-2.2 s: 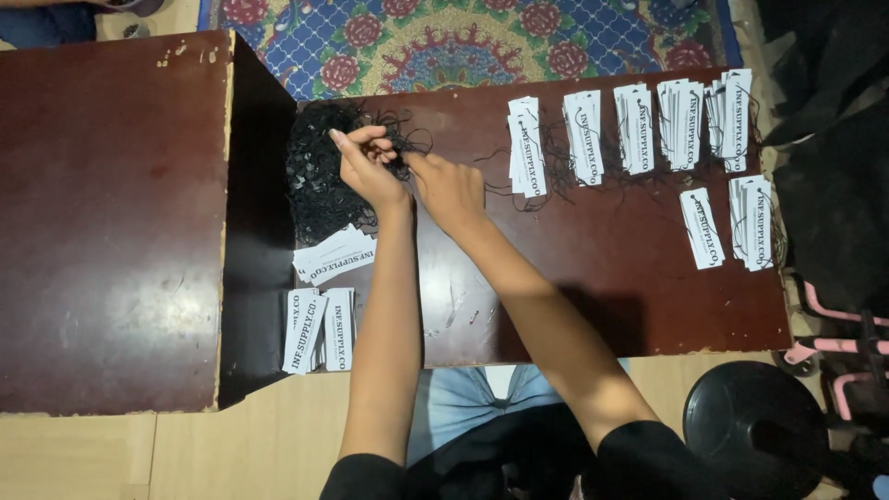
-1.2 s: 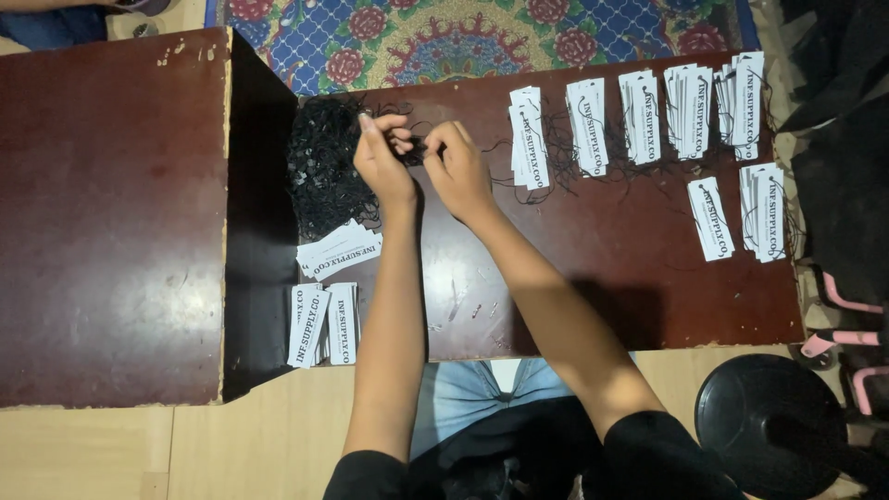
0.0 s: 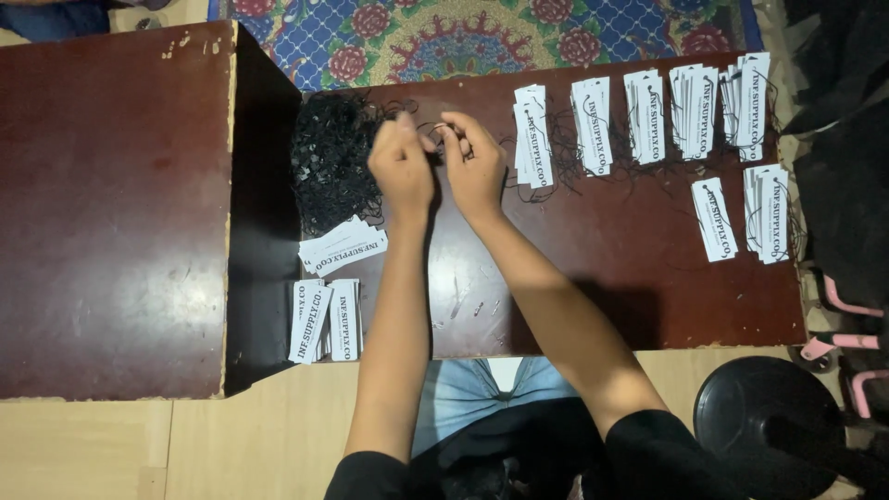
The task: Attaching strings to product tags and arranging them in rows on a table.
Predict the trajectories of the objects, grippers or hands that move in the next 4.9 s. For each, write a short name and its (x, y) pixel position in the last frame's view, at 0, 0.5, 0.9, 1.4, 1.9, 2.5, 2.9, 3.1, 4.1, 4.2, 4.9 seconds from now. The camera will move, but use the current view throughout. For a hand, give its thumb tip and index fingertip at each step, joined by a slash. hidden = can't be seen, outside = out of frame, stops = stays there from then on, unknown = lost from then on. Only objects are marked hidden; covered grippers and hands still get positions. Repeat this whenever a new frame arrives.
white product tag: (349, 251) (349, 251) (349, 251) (349, 251) (340, 254) (369, 244) (478, 137) (481, 140) (474, 153) (477, 153) (435, 129)
black tag string: (432, 136) (419, 142) hidden hidden hidden hidden hidden hidden hidden hidden (407, 114)
left hand: (405, 118)/(429, 142) (387, 115)/(382, 96) (351, 126)/(357, 117) (433, 120)/(435, 117) (472, 142)/(469, 143) (460, 133)/(462, 128) (440, 121)/(445, 123) (447, 125)/(453, 125) (458, 127)/(463, 120) (459, 127)/(466, 121) (395, 118)/(402, 112)
right hand: (447, 128)/(442, 117) (435, 145)/(426, 145) (473, 139)/(456, 145) (384, 201)/(377, 202) (374, 249)/(375, 230) (372, 222)/(364, 218) (473, 113)/(489, 92) (476, 117)/(478, 89) (467, 127)/(463, 119) (472, 124)/(468, 119) (509, 125)/(510, 123)

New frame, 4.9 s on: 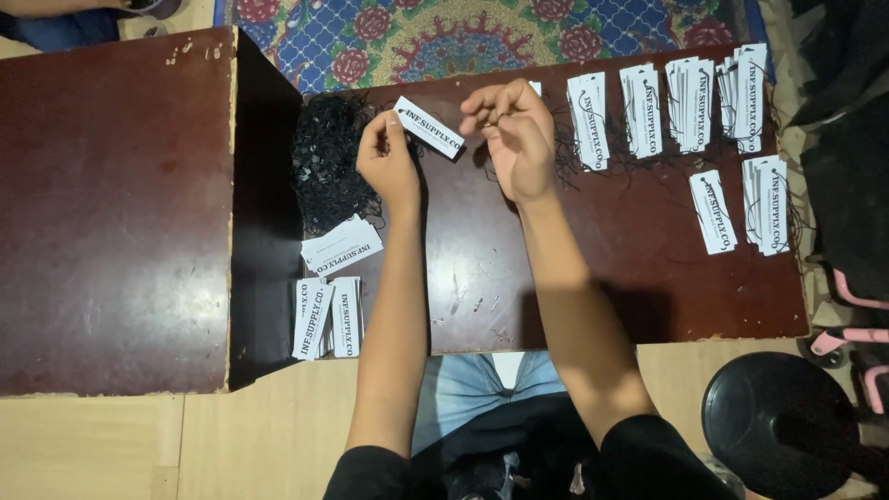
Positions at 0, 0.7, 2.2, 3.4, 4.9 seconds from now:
white product tag: (429, 128) (429, 124) (708, 205) stops
black tag string: (401, 114) (400, 112) (711, 199) (703, 206) (703, 206)
left hand: (389, 118)/(397, 112) (391, 114)/(394, 110) (389, 111)/(406, 122) (346, 116)/(374, 128) (410, 114)/(429, 139)
right hand: (499, 122)/(500, 120) (438, 152)/(444, 129) (704, 225)/(727, 229) (415, 161)/(411, 148) (438, 127)/(427, 124)

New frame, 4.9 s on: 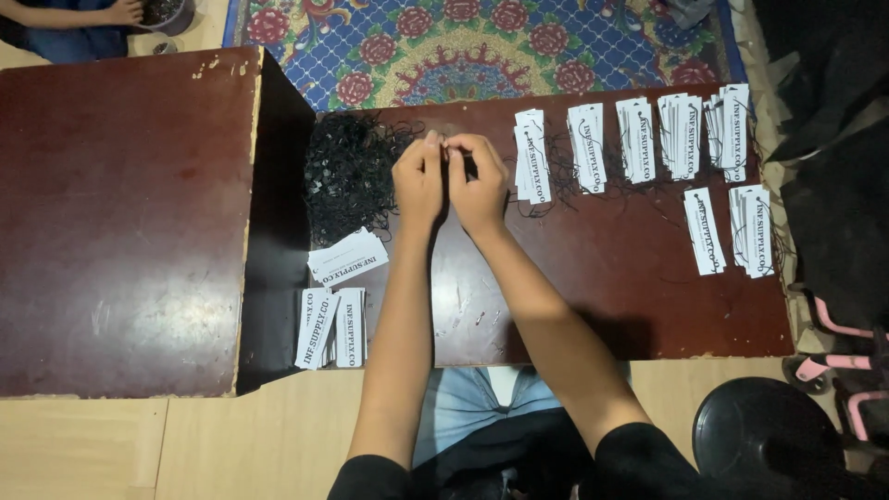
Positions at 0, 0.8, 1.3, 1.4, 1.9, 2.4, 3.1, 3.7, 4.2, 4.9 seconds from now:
white product tag: (350, 262) (350, 262) (350, 262) (350, 262) (346, 256) (348, 250) (496, 177) (495, 174) (504, 167) (502, 168)
left hand: (431, 134)/(446, 157) (373, 137)/(381, 134) (477, 160)/(478, 160) (477, 159)/(477, 161) (477, 160)/(478, 161) (476, 159)/(477, 159) (485, 150)/(488, 149) (488, 151)/(493, 145) (486, 156)/(493, 148) (484, 149)/(489, 140)
right hand: (456, 146)/(447, 143) (444, 189)/(430, 202) (373, 254)/(383, 240) (376, 254)/(387, 243) (380, 254)/(386, 250) (386, 245)/(381, 235) (508, 149)/(526, 135) (484, 158)/(493, 142) stops

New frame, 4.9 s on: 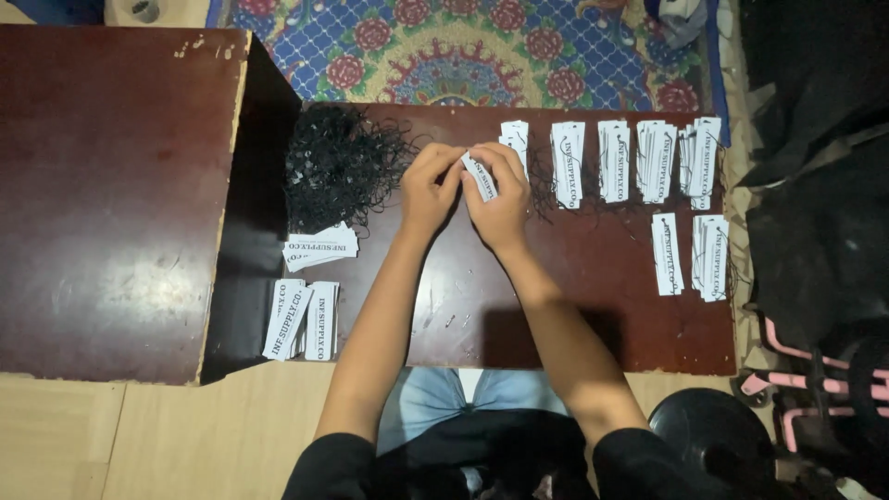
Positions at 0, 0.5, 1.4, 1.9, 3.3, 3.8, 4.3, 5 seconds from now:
white product tag: (479, 178) (484, 170) (489, 174) (483, 170) (466, 168) (487, 159) (721, 239) (665, 248)
black tag string: hidden hidden hidden (464, 154) (448, 151) (484, 151) (571, 194) (667, 242)
left hand: (464, 158)/(470, 149) (465, 160)/(470, 150) (471, 162)/(479, 153) (452, 149)/(459, 154) (440, 141)/(443, 147) (429, 137)/(438, 140) stops
right hand: (465, 169)/(470, 152) (467, 166)/(475, 150) (475, 161)/(479, 153) (478, 161)/(477, 162) (451, 179)/(468, 163) (483, 172)/(492, 158) (706, 253)/(736, 237) (658, 263)/(686, 238)

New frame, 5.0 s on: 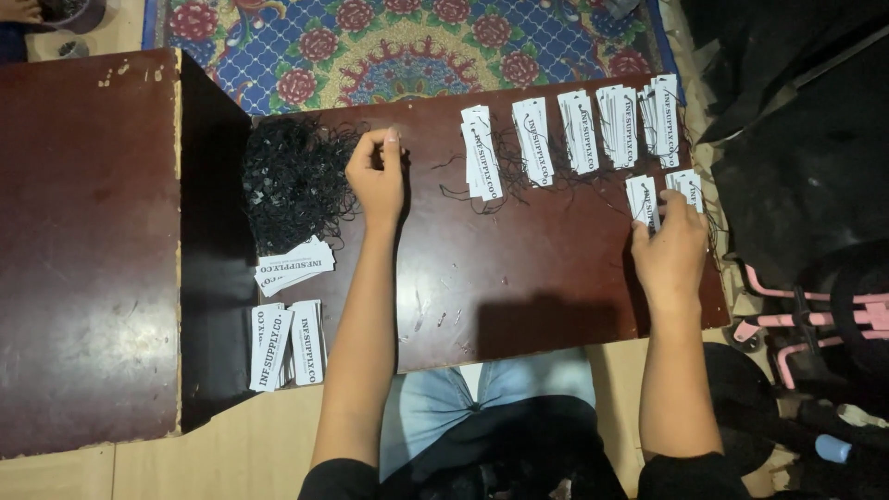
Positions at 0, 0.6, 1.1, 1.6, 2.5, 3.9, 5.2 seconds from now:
left hand: (391, 131)/(400, 137) (325, 134)/(342, 136) (293, 141)/(308, 140) (290, 145)/(307, 142) (297, 141)/(314, 141) (333, 134)/(367, 135) (310, 136)/(350, 131)
right hand: (640, 226)/(663, 197) (446, 235)/(438, 218) (386, 184)/(383, 167) (375, 183)/(359, 180) (370, 188)/(366, 181) (388, 164)/(385, 159) (385, 170)/(358, 156)

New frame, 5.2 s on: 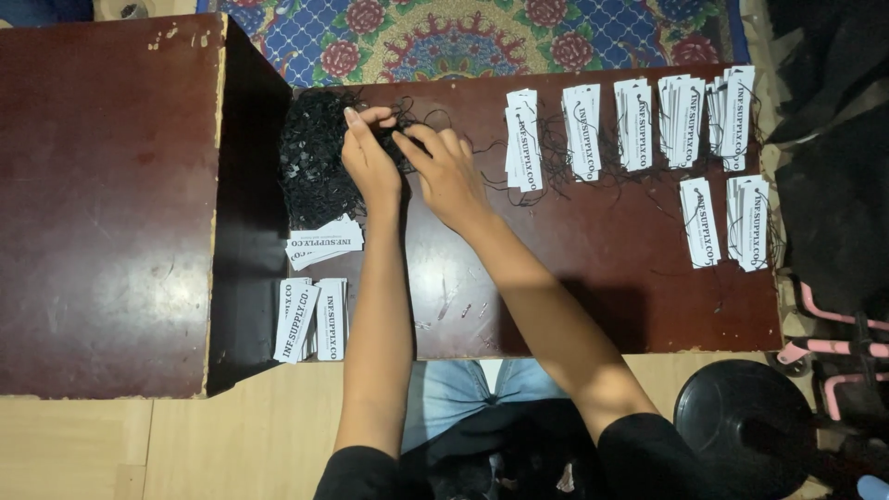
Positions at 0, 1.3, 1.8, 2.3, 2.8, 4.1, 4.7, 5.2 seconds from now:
white product tag: (325, 242) (325, 242) (325, 242) (325, 242) (325, 242) (329, 213) (481, 140) (443, 175)
black tag string: hidden (419, 165) (441, 150) (434, 137) (453, 139) (441, 134) (427, 131) (441, 121)
left hand: (349, 114)/(390, 111) (350, 111)/(338, 95) (313, 123)/(329, 105) (408, 124)/(408, 93) (451, 138)/(452, 116) (435, 128)/(425, 105) (410, 115)/(395, 103) (427, 119)/(417, 110)
right hand: (423, 154)/(396, 137) (421, 164)/(420, 173) (459, 156)/(458, 165) (445, 147)/(446, 144) (408, 179)/(406, 178) (358, 216)/(353, 211) (497, 122)/(502, 115) (439, 158)/(427, 149)

